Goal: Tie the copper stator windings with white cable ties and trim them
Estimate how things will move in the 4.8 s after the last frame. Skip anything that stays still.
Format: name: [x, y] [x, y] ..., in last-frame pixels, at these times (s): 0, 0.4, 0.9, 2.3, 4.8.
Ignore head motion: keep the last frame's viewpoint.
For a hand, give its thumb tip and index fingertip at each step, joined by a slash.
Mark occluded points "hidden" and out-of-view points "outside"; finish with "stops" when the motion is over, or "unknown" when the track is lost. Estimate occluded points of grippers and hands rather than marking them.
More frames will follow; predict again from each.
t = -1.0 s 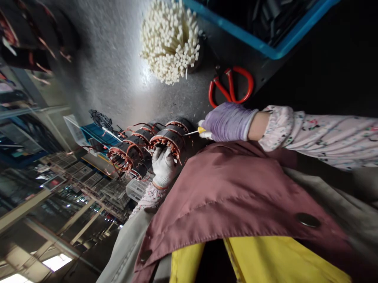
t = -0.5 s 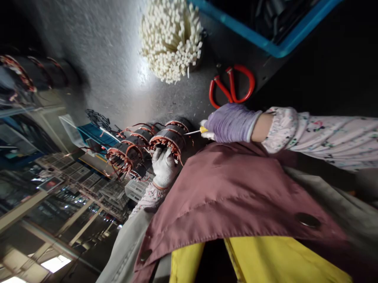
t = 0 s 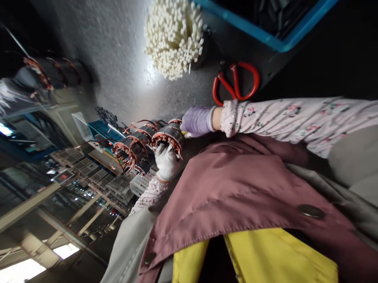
yellow-handled screwdriver: [184, 132] [213, 114] [209, 113] hidden [169, 105]
short stack of copper-wound stators: [170, 138] [175, 135] [176, 134] [140, 126] [140, 126]
left hand: [182, 152]/[176, 144] [183, 147]/[174, 139] [181, 152]/[177, 142] outside [103, 88]/[107, 91]
right hand: [185, 136]/[187, 129] [212, 118]/[217, 110] [209, 119]/[215, 111] unknown

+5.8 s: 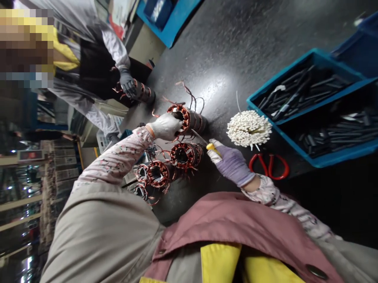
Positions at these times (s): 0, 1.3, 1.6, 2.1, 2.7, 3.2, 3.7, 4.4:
yellow-handled screwdriver: [210, 146] [209, 153] [209, 150] [206, 148] [211, 151] [212, 145] [198, 136] [213, 144]
tall stack of copper-wound stators: [187, 121] [187, 130] [191, 129] [191, 129] [191, 129] [193, 127] [192, 128] [195, 125]
left hand: [176, 135]/[180, 129] [175, 139]/[178, 131] [176, 140]/[178, 131] [178, 141]/[179, 130] [177, 141]/[176, 130] [177, 140]/[177, 130] [177, 142]/[177, 128] [182, 142]/[174, 129]
right hand: [210, 151]/[210, 141] [206, 154]/[205, 149] [209, 153]/[211, 146] [207, 152]/[209, 148] [209, 152]/[210, 150] [211, 147]/[213, 144] [199, 138]/[201, 137] [212, 145]/[213, 145]

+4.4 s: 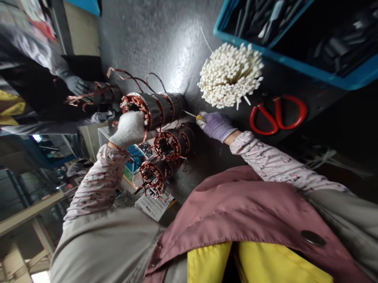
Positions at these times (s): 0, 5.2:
yellow-handled screwdriver: [199, 118] [207, 119]
tall stack of copper-wound stators: [154, 110] [141, 121]
stack of stators with loose copper leads: [159, 172] [176, 189]
single copper-wound stator: [151, 175] [165, 199]
left hand: [159, 133]/[146, 122] [184, 198]/[174, 189]
right hand: [198, 120]/[200, 118] [259, 142]/[269, 130]

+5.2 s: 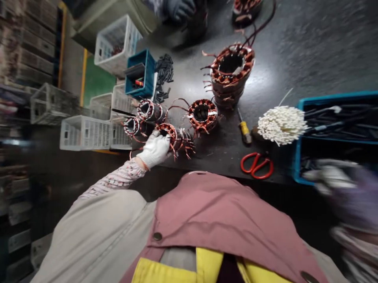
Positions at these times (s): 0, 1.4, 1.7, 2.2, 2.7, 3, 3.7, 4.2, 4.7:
single copper-wound stator: [167, 138] [176, 136] [176, 136] [176, 137] [176, 136] [176, 136] [172, 136] stops
left hand: [173, 151]/[170, 139] [178, 152]/[179, 142] [178, 152]/[180, 142] [178, 151]/[180, 142] [177, 151]/[181, 142] [178, 152]/[179, 142] [176, 151]/[177, 141] [172, 153]/[171, 146] [171, 153]/[174, 146]
right hand: [280, 161]/[281, 161] [188, 141]/[191, 138] [186, 140]/[189, 138] [190, 143]/[192, 139] [181, 141]/[191, 145] [187, 142]/[189, 140] [202, 147]/[201, 143] [198, 151]/[199, 151] [193, 150]/[193, 148]

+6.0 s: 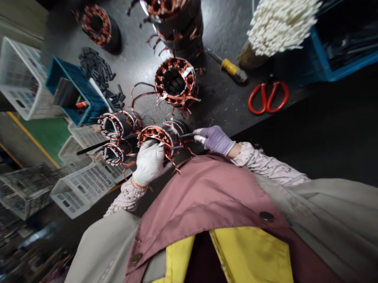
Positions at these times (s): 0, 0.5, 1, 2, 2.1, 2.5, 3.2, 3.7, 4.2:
left hand: [171, 158]/[167, 149] [172, 158]/[167, 150] [167, 157]/[163, 152] [172, 155]/[164, 157] [170, 154]/[163, 158] [169, 153]/[165, 155] [172, 156]/[166, 151] [175, 156]/[166, 148] [177, 153]/[170, 144]
right hand: [196, 137]/[191, 134] [186, 137]/[185, 137] [201, 132]/[197, 128] outside outside [329, 39]/[334, 37] [206, 133]/[205, 133] [190, 136]/[188, 134] [190, 135]/[187, 134]

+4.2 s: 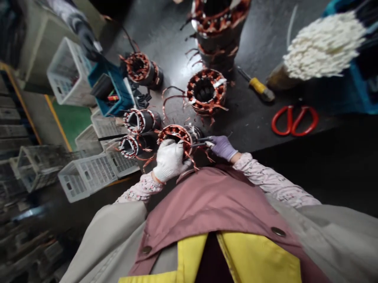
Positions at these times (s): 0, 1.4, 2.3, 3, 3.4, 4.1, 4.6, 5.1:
stack of stators with loose copper leads: [179, 141] [181, 147] [180, 145] [182, 148] [179, 144] [186, 143] [189, 142] [185, 141]
single copper-wound stator: [174, 141] [175, 143] [177, 141] [177, 143] [161, 148] [161, 139] stops
left hand: [191, 156]/[185, 146] [175, 138]/[176, 141] [177, 161]/[177, 153] [192, 165]/[190, 162] [171, 162]/[174, 160] [173, 151]/[175, 148] unknown
right hand: [205, 142]/[202, 141] [189, 153]/[182, 138] [190, 153]/[183, 142] [183, 139]/[174, 132] [186, 125]/[181, 123] [194, 135]/[193, 130] [198, 141]/[199, 135] [196, 153]/[188, 140]

